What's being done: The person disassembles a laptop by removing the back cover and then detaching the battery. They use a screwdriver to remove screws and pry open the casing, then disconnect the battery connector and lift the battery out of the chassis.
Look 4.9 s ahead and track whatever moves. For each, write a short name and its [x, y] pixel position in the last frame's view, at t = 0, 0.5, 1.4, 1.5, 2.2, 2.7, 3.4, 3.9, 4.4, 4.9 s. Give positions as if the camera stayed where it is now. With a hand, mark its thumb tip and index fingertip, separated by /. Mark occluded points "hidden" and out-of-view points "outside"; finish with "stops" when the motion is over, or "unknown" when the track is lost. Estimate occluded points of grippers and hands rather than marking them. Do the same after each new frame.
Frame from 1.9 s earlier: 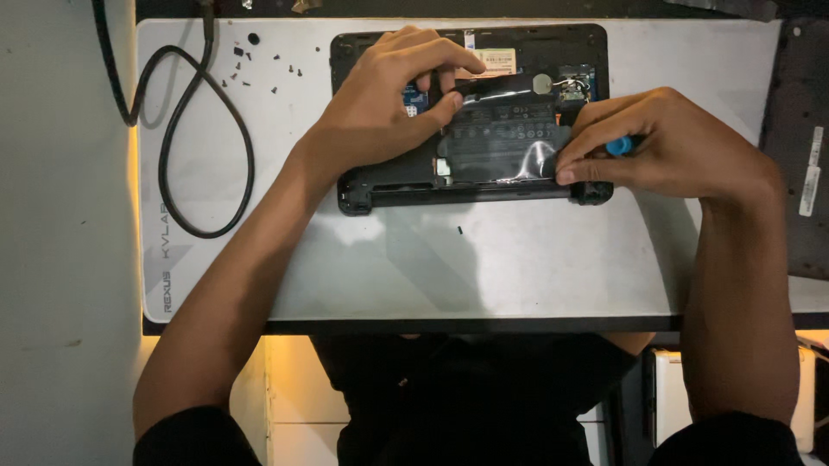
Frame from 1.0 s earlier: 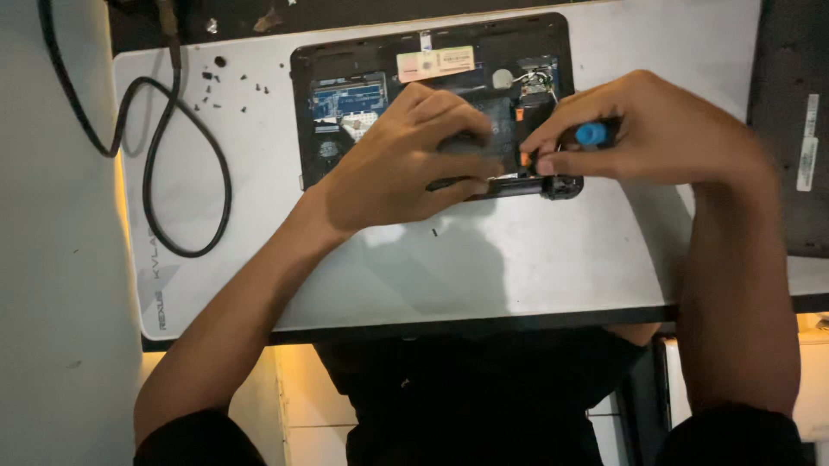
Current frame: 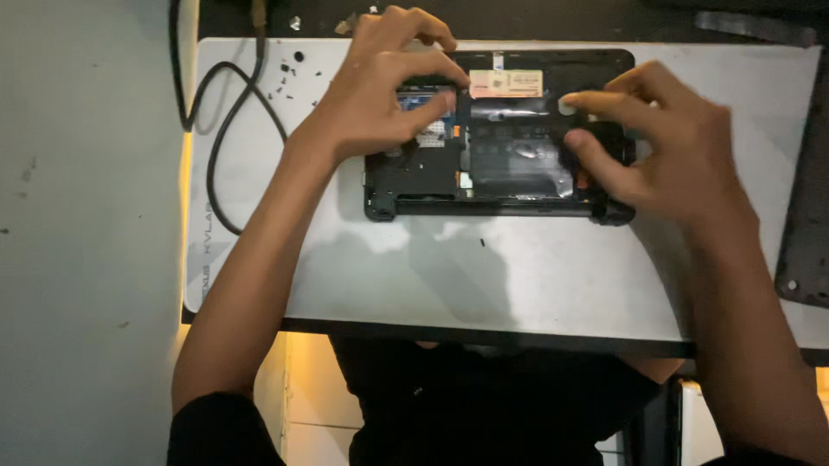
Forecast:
blue and black screwdriver: hidden hidden [675, 120] [720, 89] [529, 38] [526, 39] [525, 43] [522, 40] [554, 5] outside
left hand: [451, 96]/[464, 92] [481, 130]/[469, 77] [455, 63]/[457, 79] [373, 9]/[374, 27] [262, 61]/[282, 66] [303, 71]/[323, 81] [266, 43]/[278, 45] [289, 57]/[295, 54] [283, 22]/[295, 30] [489, 72]/[497, 87]
right hand: [571, 130]/[571, 100] [566, 143]/[559, 103] [642, 138]/[621, 104] [681, 63]/[664, 37] [509, 40]/[506, 40] [507, 45]/[506, 46] [503, 42]/[509, 51] [500, 39]/[512, 46] [528, 12]/outside outside

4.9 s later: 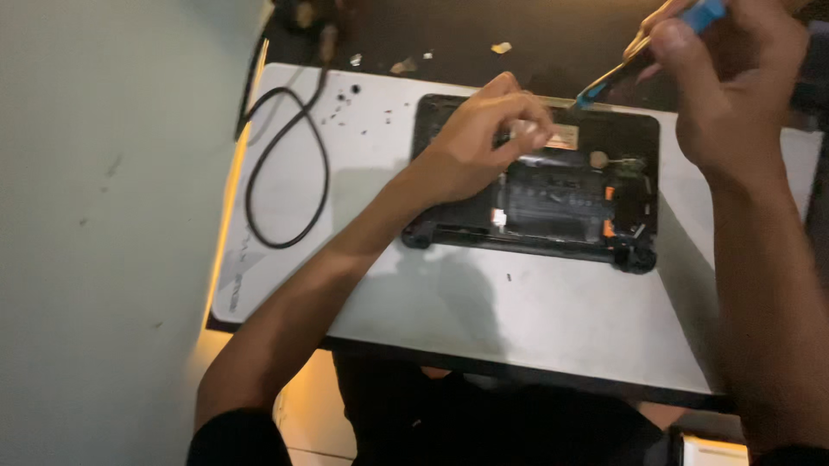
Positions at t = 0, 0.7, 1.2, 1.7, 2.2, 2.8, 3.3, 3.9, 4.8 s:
blue and black screwdriver: [640, 57] [599, 104] [597, 109] [601, 108] [589, 116] [586, 116] [579, 121] [575, 98] [573, 107]
left hand: [543, 129]/[548, 142] [540, 160]/[543, 158] [539, 158]/[542, 160] [535, 160]/[539, 161] [518, 158]/[538, 160] [518, 156]/[529, 163] [514, 159]/[530, 157] [546, 151]/[538, 156] [547, 150]/[544, 156]
right hand: [660, 24]/[654, 26] [598, 80]/[599, 86] [597, 84]/[600, 87] [602, 83]/[605, 90] [586, 91]/[587, 100] [585, 91]/[587, 100] [574, 105]/[574, 100] [555, 113]/[569, 75] [535, 114]/[606, 106]

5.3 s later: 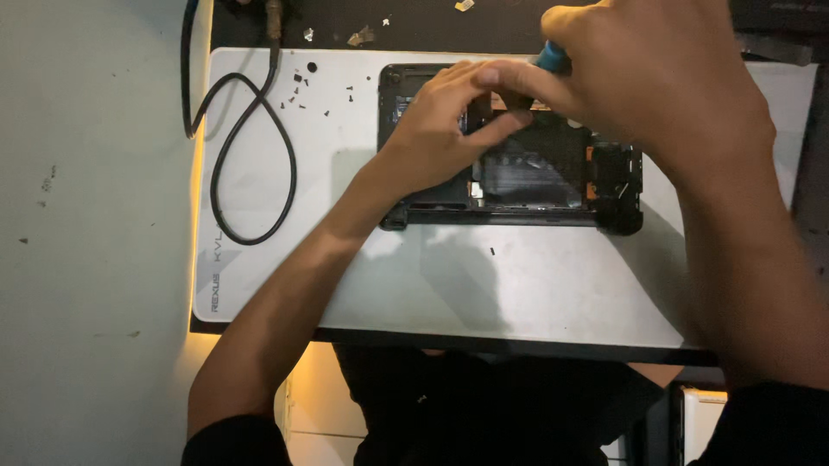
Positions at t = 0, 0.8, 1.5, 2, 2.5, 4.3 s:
blue and black screwdriver: [544, 67] [546, 84] [557, 77] [544, 71] [543, 75] hidden
left hand: [523, 118]/[522, 83] [521, 124]/[525, 91] [532, 144]/[526, 89] [526, 120]/[518, 99] [499, 108]/[490, 118] [501, 118]/[497, 111]
right hand: [492, 69]/[607, 75] [493, 95]/[600, 91] [527, 42]/[607, 73] [495, 68]/[580, 62] [505, 86]/[549, 49] unknown

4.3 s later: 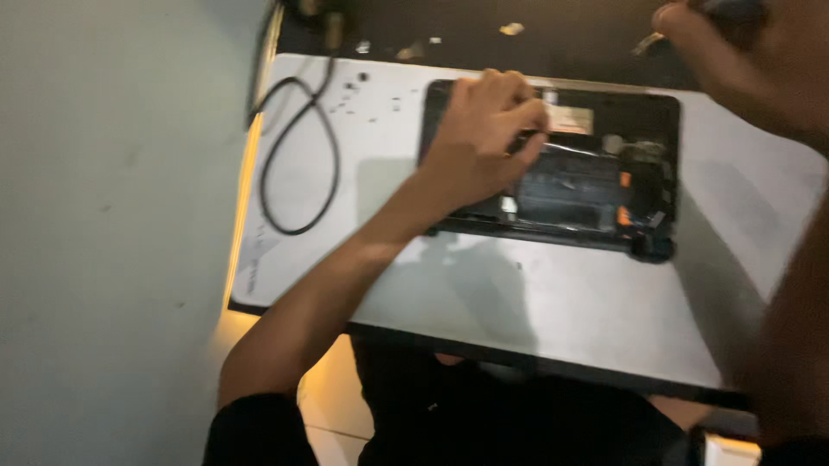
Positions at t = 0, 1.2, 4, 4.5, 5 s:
blue and black screwdriver: hidden [590, 102] hidden [611, 51] [570, 72]
left hand: [542, 138]/[540, 131] [535, 132]/[532, 129] [572, 203]/[586, 144] [408, 45]/[408, 54] [330, 79]/[343, 88]

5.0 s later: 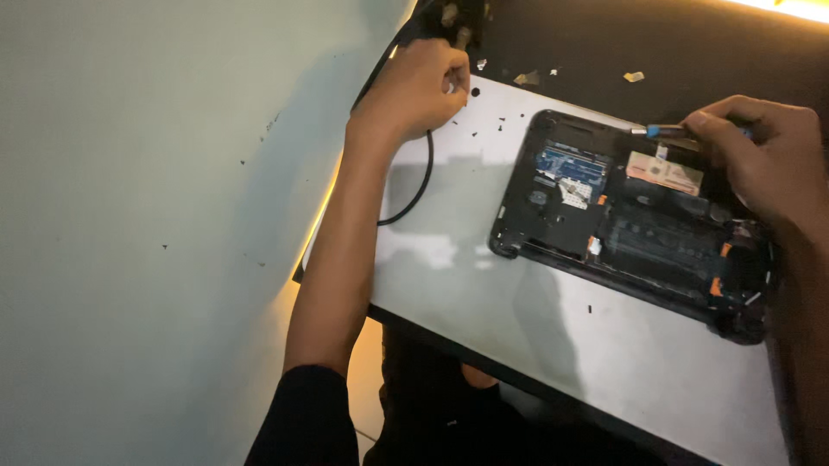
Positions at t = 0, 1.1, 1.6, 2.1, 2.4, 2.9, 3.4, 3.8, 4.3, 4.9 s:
blue and black screwdriver: [690, 132] [704, 119] [706, 115] [674, 120] [672, 120] [675, 119] [675, 116] [674, 114] [673, 115] [681, 121]
tiny black screw: hidden hidden [598, 99] [604, 99] [606, 98] [611, 94] [612, 94] [612, 90] [616, 91] [615, 99]
left hand: [451, 90]/[460, 100] [563, 84]/[560, 94] [591, 93]/[599, 98] [592, 89]/[604, 89] [600, 94]/[611, 92] [599, 92]/[612, 92] [601, 91]/[613, 90] [602, 89]/[610, 89] [608, 99]/[614, 99] [604, 99]/[607, 104]
right hand: [695, 117]/[686, 136] [713, 121]/[704, 123] [717, 121]/[708, 113] [684, 121]/[674, 118] [684, 123]/[674, 118] [687, 120]/[675, 113] [690, 115]/[674, 113] [688, 115]/[676, 112] [682, 118]/[676, 111] [689, 121]/[683, 120]

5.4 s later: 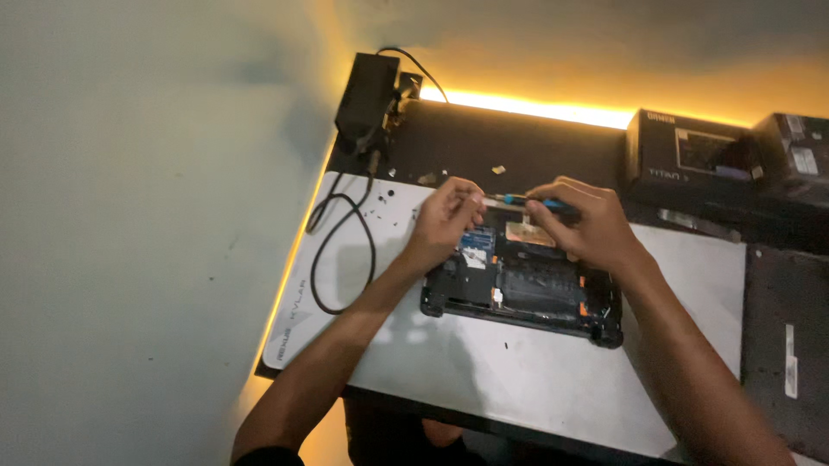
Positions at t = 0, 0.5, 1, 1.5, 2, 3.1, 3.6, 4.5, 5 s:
blue and black screwdriver: [527, 201] [533, 205] [541, 206] hidden hidden [517, 177] [504, 174] [507, 170] [518, 179]
tiny black screw: [484, 195] [486, 202] [504, 210] hidden hidden hidden hidden hidden hidden
left hand: [477, 196]/[481, 197] [483, 205]/[487, 206] [500, 210]/[504, 213] [497, 212]/[503, 209] [496, 212]/[499, 209] [511, 206]/[502, 197] [499, 207]/[499, 191] [505, 204]/[497, 193] [503, 204]/[504, 201]
right hand: [529, 206]/[527, 201] [533, 207]/[531, 203] [538, 210]/[540, 207] [515, 194]/[523, 197] [506, 193]/[521, 195] [492, 179]/[524, 178] [484, 186]/[513, 165] [505, 180]/[513, 166] [499, 185]/[516, 173]

